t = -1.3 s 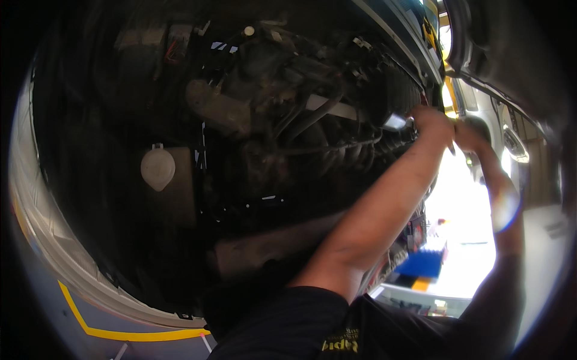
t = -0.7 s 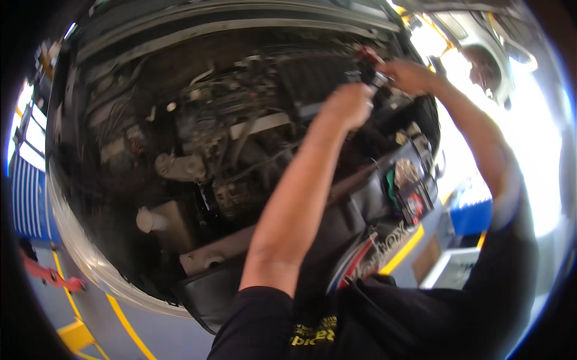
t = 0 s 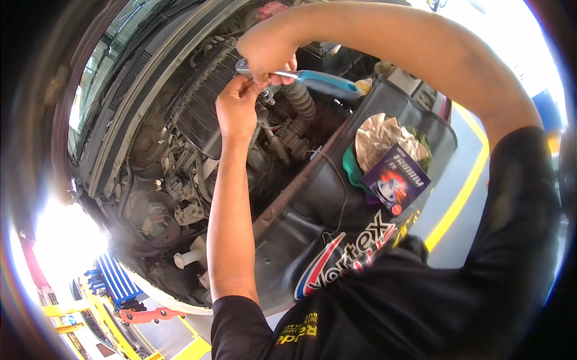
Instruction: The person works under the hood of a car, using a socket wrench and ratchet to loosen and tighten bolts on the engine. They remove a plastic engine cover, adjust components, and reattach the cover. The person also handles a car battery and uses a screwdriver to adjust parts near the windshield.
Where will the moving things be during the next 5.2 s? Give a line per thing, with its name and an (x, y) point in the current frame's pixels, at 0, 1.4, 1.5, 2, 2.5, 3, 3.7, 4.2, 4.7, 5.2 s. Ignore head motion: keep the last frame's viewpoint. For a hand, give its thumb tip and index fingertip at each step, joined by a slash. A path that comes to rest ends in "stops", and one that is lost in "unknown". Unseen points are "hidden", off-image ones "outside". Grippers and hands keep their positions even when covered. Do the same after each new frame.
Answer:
ratchet wrench with blue handle: (299, 77) (251, 66) (251, 65) (276, 49) (258, 56) (246, 30) (412, 133) (424, 132) stops
chrome socket extension: (262, 92) (261, 88) (260, 87) (277, 78) (264, 87) (239, 58) (385, 107) (388, 114) stops
ribbed air intake hose: (299, 95) (299, 95) (299, 95) (299, 95) (299, 95) (299, 95) (299, 95) (280, 84) (277, 89) (276, 90)
left hand: (262, 82)/(260, 79) (260, 82)/(260, 76) (262, 81)/(261, 75) (271, 77)/(268, 71) (269, 84)/(265, 77) (247, 66)/(244, 52) (187, 125)/(172, 129) (263, 109)/(241, 72) (255, 120)/(243, 84) (254, 121)/(243, 84)
right hand: (269, 81)/(270, 76) (257, 60)/(253, 62) (260, 63)/(254, 66) (256, 64)/(254, 63) (263, 54)/(252, 55) (250, 52)/(243, 37) (405, 140)/(394, 129) (282, 94)/(256, 73) (282, 93)/(254, 80) (288, 89)/(262, 75)

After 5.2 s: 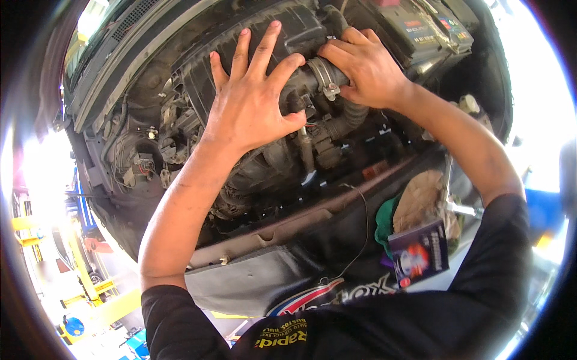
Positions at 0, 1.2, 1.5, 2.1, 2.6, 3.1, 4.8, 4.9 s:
black plastic air filter cover: (248, 70) (241, 72) (188, 92) hidden (519, 275) outside hidden hidden
ribbed air intake hose: (350, 94) (358, 78) stops
left hand: (293, 109)/(298, 58) (213, 84)/(174, 102) (147, 137)/(120, 139) unknown
right hand: (349, 85)/(326, 55) (285, 56)/(323, 28) (244, 85)/(274, 37) unknown

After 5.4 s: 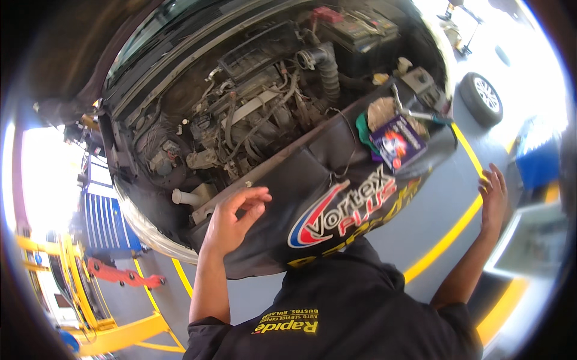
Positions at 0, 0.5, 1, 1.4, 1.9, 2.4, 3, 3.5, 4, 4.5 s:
ratchet wrench with blue handle: (424, 116) (424, 116) (424, 116) (424, 116) hidden hidden hidden hidden hidden (435, 112)
left hand: (262, 207)/(264, 191) (220, 105)/(217, 99) (224, 65)/(216, 64) (222, 63)/(215, 62) (223, 65)/(213, 67) (210, 66)/(223, 72) (220, 85)/(216, 74) (223, 86)/(213, 79) (215, 123)/(221, 108) (197, 138)/(201, 128)
right hand: (496, 174)/(491, 166) (419, 43)/(412, 36) (301, 29)/(301, 20) (296, 29)/(295, 23) (289, 26)/(291, 20) (352, 57)/(345, 50) (358, 68)/(349, 57) (355, 86)/(343, 76) (393, 114)/(386, 106) (436, 115)/(432, 107)

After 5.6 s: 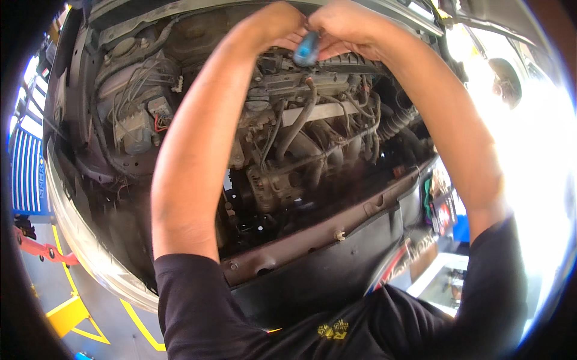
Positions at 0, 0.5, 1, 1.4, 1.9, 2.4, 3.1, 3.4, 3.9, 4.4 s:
ratchet wrench with blue handle: (307, 45) (274, 34) (275, 31) (280, 22) (277, 24) (277, 24) (272, 25) (277, 45) (311, 56) (317, 57)
chrome socket extension: hidden (309, 42) (314, 46) (315, 47) (313, 46) (312, 48) (321, 50) (318, 52) hidden hidden
left hand: (306, 29)/(304, 34) (293, 35)/(286, 42) (290, 26)/(287, 30) (282, 23)/(279, 24) (281, 25)/(278, 25) (280, 23)/(277, 18) (277, 36)/(278, 29) (289, 50)/(276, 50) (320, 54)/(309, 54) (317, 39)/(308, 40)
right hand: (302, 47)/(293, 41) (319, 19)/(318, 15) (324, 34)/(322, 26) (318, 34)/(326, 25) (319, 34)/(321, 25) (300, 32)/(314, 31) (306, 37)/(299, 30) (312, 35)/(298, 30) (327, 37)/(314, 32) (331, 33)/(319, 25)

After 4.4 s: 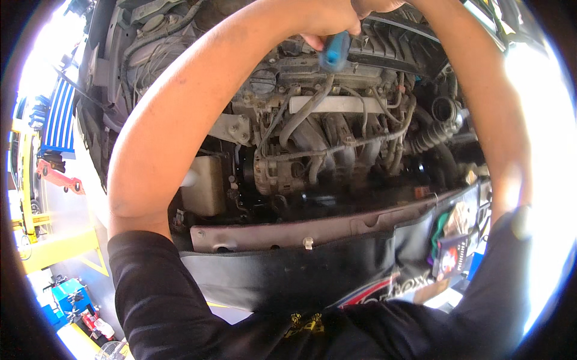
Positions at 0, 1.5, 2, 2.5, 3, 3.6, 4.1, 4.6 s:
ratchet wrench with blue handle: (339, 43) (344, 31) (354, 28) (361, 20) (377, 20) (375, 35) (341, 11) (436, 157)
chrome socket extension: hidden hidden hidden (364, 26) (369, 24) (364, 31) (351, 29) (324, 32)
left hand: (337, 22)/(330, 24) (352, 26)/(353, 24) (356, 29)/(359, 34) (360, 35)/(356, 36) (350, 33)/(355, 27) (349, 33)/(348, 29) (349, 12)/(350, 9) (331, 6)/(330, 0)
right hand: (357, 17)/(347, 8) (332, 29)/(341, 6) (366, 28)/(356, 7) (357, 17)/(363, 10) (372, 13)/(364, 1) (365, 19)/(371, 22) (336, 1)/outside (439, 178)/(440, 150)

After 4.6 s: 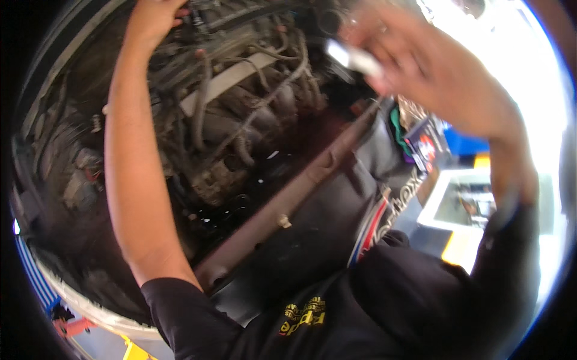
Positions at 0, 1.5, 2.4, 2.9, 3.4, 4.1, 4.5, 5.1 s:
ratchet wrench with blue handle: (359, 59) (382, 179) (398, 186) (406, 189) stops
chrome socket extension: (196, 20) (195, 11) (218, 7) (213, 11) (215, 13) (216, 11) (215, 13) (217, 9)
left hand: outside outside outside (216, 5)/outside (215, 6)/outside (222, 18)/(213, 17) (215, 13)/(209, 11) (212, 2)/outside
right hand: (376, 81)/(362, 56) (392, 187)/(392, 164) outside outside outside outside outside outside

